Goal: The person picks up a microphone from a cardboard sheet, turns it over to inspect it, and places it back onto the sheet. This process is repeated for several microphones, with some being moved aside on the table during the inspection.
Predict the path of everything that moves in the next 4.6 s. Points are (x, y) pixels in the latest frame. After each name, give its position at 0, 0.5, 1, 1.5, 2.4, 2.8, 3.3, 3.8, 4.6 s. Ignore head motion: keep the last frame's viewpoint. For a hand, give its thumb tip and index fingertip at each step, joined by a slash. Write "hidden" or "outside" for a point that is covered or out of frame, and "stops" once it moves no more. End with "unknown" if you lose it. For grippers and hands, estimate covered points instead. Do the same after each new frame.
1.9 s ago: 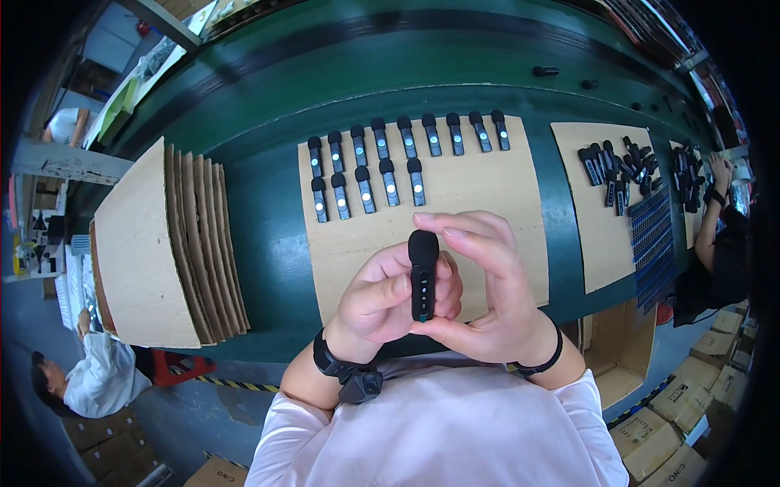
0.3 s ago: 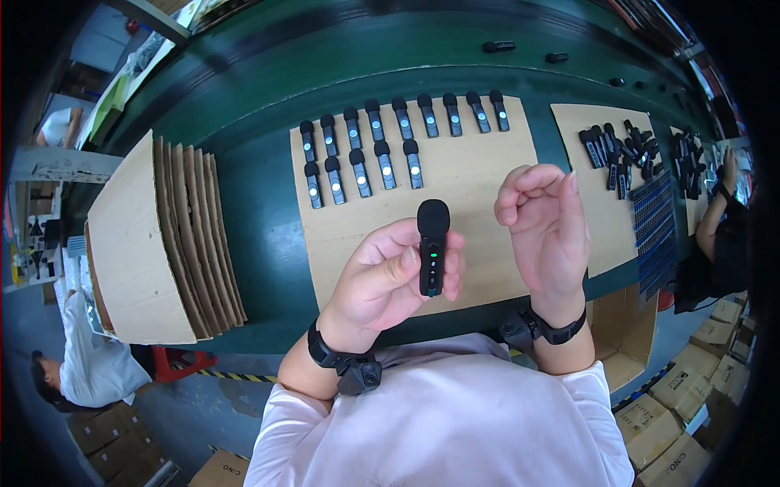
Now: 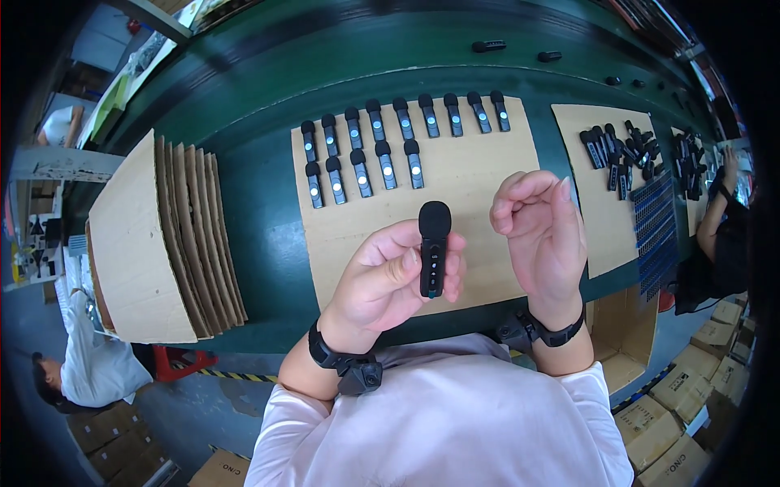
black clip-on microphone: (433, 248) (430, 247) (246, 100) hidden outside outside outside outside hidden
black clip-on microphone: (550, 56) (550, 56) (550, 56) (550, 56) (550, 56) (550, 56) (550, 56) (436, 40) (449, 36)
left hand: (401, 256)/(456, 236) (397, 255)/(452, 235) (257, 126)/(280, 98) (264, 7)/(259, 14) outside outside (327, 2)/outside (341, 28)/(338, 24) outside
right hand: (568, 178)/(514, 194) (558, 185)/(505, 204) (576, 197)/(532, 208) (585, 199)/(549, 208) (613, 161)/(592, 178) (595, 158)/(577, 178) (575, 123)/(565, 142) (439, 57)/(435, 45) (467, 57)/(467, 46)

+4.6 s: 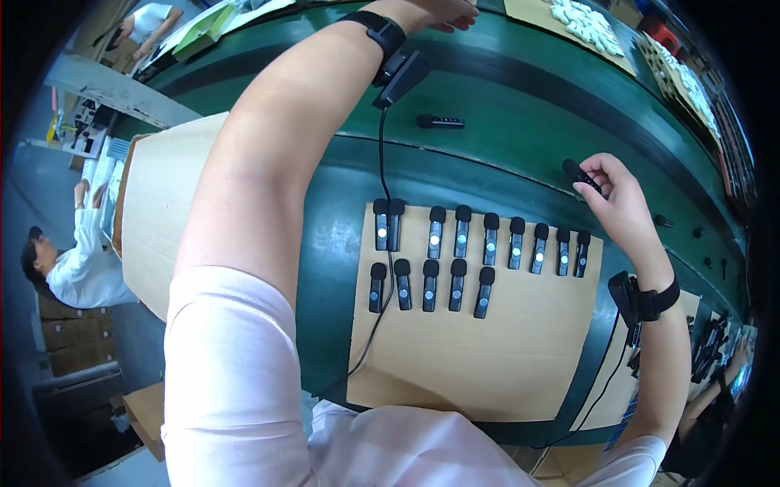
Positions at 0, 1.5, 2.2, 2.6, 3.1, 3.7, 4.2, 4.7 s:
black clip-on microphone: (440, 122) (409, 103) (545, 112) (575, 147) (612, 184) (658, 279) stops
black clip-on microphone: (584, 180) (585, 194) (661, 285) (652, 310) (644, 307) (636, 304) stops
left hand: (478, 11)/(473, 18) (419, 105)/(413, 94) (566, 112)/(543, 102) (598, 151)/(572, 132) (633, 176)/(606, 162) (610, 105)/(588, 110) (589, 67)/(569, 81) outside/(537, 12)
right hand: (581, 187)/(586, 175) (589, 203)/(586, 187) (658, 295)/(663, 280) (649, 322)/(656, 302) (608, 185)/(601, 168) (552, 327)/(562, 277) (370, 316)/(375, 258) (362, 311)/(376, 255)

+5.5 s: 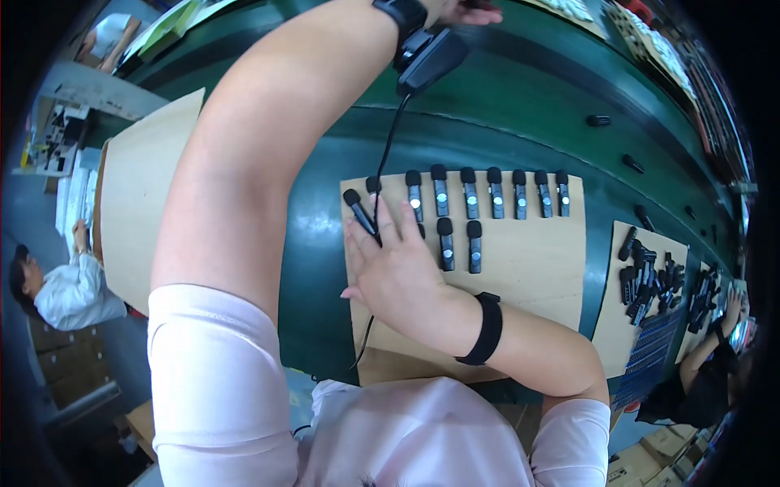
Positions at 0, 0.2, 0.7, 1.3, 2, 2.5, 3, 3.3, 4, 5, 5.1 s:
black clip-on microphone: (597, 121) (597, 121) (597, 121) (597, 121) (597, 121) (597, 121) (597, 121) (597, 121) (597, 121) (485, 56) (508, 114)
black clip-on microphone: (633, 163) (633, 163) (633, 163) (633, 163) (633, 163) (633, 163) (633, 163) (633, 163) (633, 163) (560, 159) (589, 242)
black clip-on microphone: (359, 267) (359, 267) (359, 267) (359, 267) (359, 267) (350, 263) (366, 239) (361, 245) stops
left hand: outside outside outside outside (306, 210)/(287, 195) (357, 287)/(347, 256) (370, 261)/(365, 231) (365, 267)/(356, 234) (395, 134)/(391, 104) (463, 74)/(459, 55) (477, 127)/(480, 98)
right hand: (348, 290)/(355, 232) (351, 288)/(358, 230) (351, 283)/(359, 226) (329, 378)/(307, 340) (473, 374)/(469, 346) (527, 356)/(545, 320) (519, 362)/(539, 324) (528, 364)/(544, 325) (580, 234)/(584, 189) (525, 167)/(526, 151) (537, 230)/(542, 205)

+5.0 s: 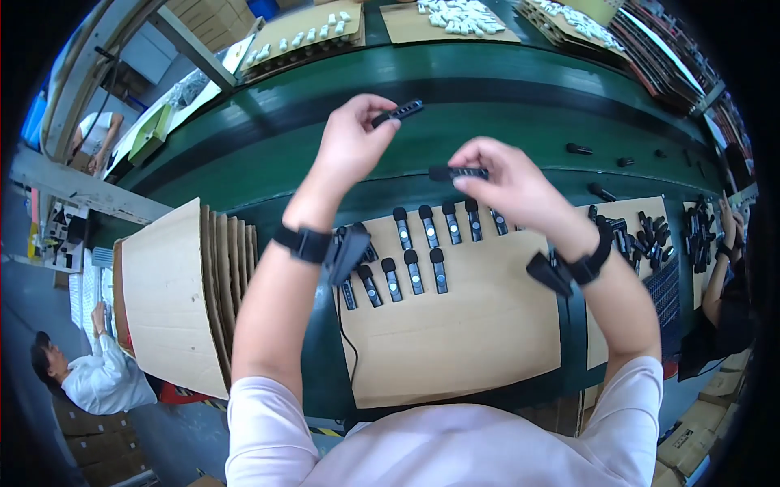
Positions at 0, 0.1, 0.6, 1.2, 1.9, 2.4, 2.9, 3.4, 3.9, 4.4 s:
black clip-on microphone: (399, 113) (414, 160) (405, 384) (398, 394) (398, 384) (408, 383) (429, 361) (429, 343) (431, 344) (476, 285)
black clip-on microphone: (458, 174) (485, 226) (472, 384) (462, 393) (461, 380) (447, 371) (456, 344) (459, 282) (460, 262) (460, 262)
left hand: (395, 130)/(389, 115) (407, 172)/(406, 148) (403, 374)/(402, 346) (396, 385)/(390, 364) (404, 379)/(399, 357) (405, 375)/(405, 362) (428, 362)/(427, 346) (435, 350)/(433, 335) (437, 352)/(435, 338) (432, 370)/(431, 342)
right hand: (461, 190)/(459, 176) (479, 237)/(477, 215) (474, 369)/(481, 348) (458, 378)/(463, 362) (464, 374)/(463, 359) (462, 371)/(450, 357) (469, 343)/(463, 326) (479, 302)/(472, 291) (467, 322)/(457, 305) (494, 298)/(491, 282)

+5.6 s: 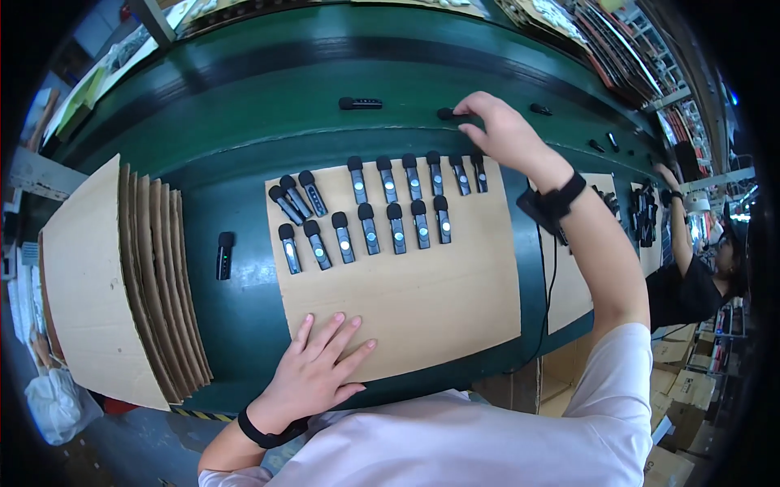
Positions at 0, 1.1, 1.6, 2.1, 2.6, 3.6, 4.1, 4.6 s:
black clip-on microphone: (360, 103) (352, 234) (383, 314) (373, 311) (441, 248) (465, 218) stops
black clip-on microphone: (456, 116) (405, 220) (445, 333) (431, 322) (480, 284) (447, 286) (363, 317) (360, 325)
left hand: (359, 389)/(370, 346) (315, 344)/(291, 285) (375, 329)/(371, 305) (366, 328)/(362, 304) (366, 328)/(362, 306) (371, 333)/(368, 305) (371, 324)/(358, 302) (371, 333)/(357, 311)
right hand: (465, 133)/(459, 116) (379, 240)/(365, 213) (402, 325)/(404, 298) (392, 323)/(394, 292) (457, 268)/(450, 248) (450, 286)/(440, 270) (379, 325)/(373, 289) (381, 325)/(377, 301)

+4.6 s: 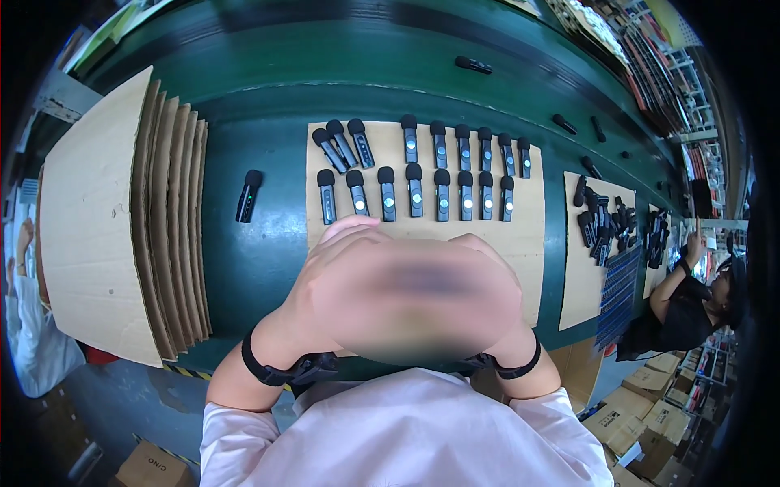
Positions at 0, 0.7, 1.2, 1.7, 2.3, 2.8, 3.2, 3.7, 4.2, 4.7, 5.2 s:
black clip-on microphone: (420, 281) (488, 245) (529, 219) (529, 200) stops
black clip-on microphone: (474, 65) (474, 65) (474, 65) (474, 65) (474, 65) (474, 65) (474, 65) (352, 34) (412, 1) (428, 303) (399, 339)
black clip-on microphone: (564, 123) (564, 123) (564, 123) (564, 123) (564, 123) (564, 123) (564, 123) (463, 83) (512, 101) (553, 313) (507, 342)
left hand: (412, 297)/(404, 270) (397, 301)/(403, 269) (383, 314)/(406, 272) (379, 316)/(408, 270) (308, 167)/(314, 149) (311, 136)/(315, 123) (336, 54)/(331, 48) (318, 49)/(317, 38) (372, 24)/(361, 13) (378, 290)/(379, 256) (383, 339)/(386, 315)
right hand: (420, 291)/(426, 262) (492, 257)/(494, 230) (529, 244)/(532, 233) (534, 239)/(540, 216) (517, 297)/(525, 269) (518, 298)/(526, 269) (556, 205)/(556, 177) (453, 92)/(458, 77) (473, 110)/(473, 96) (499, 302)/(509, 278) (457, 329)/(470, 307)

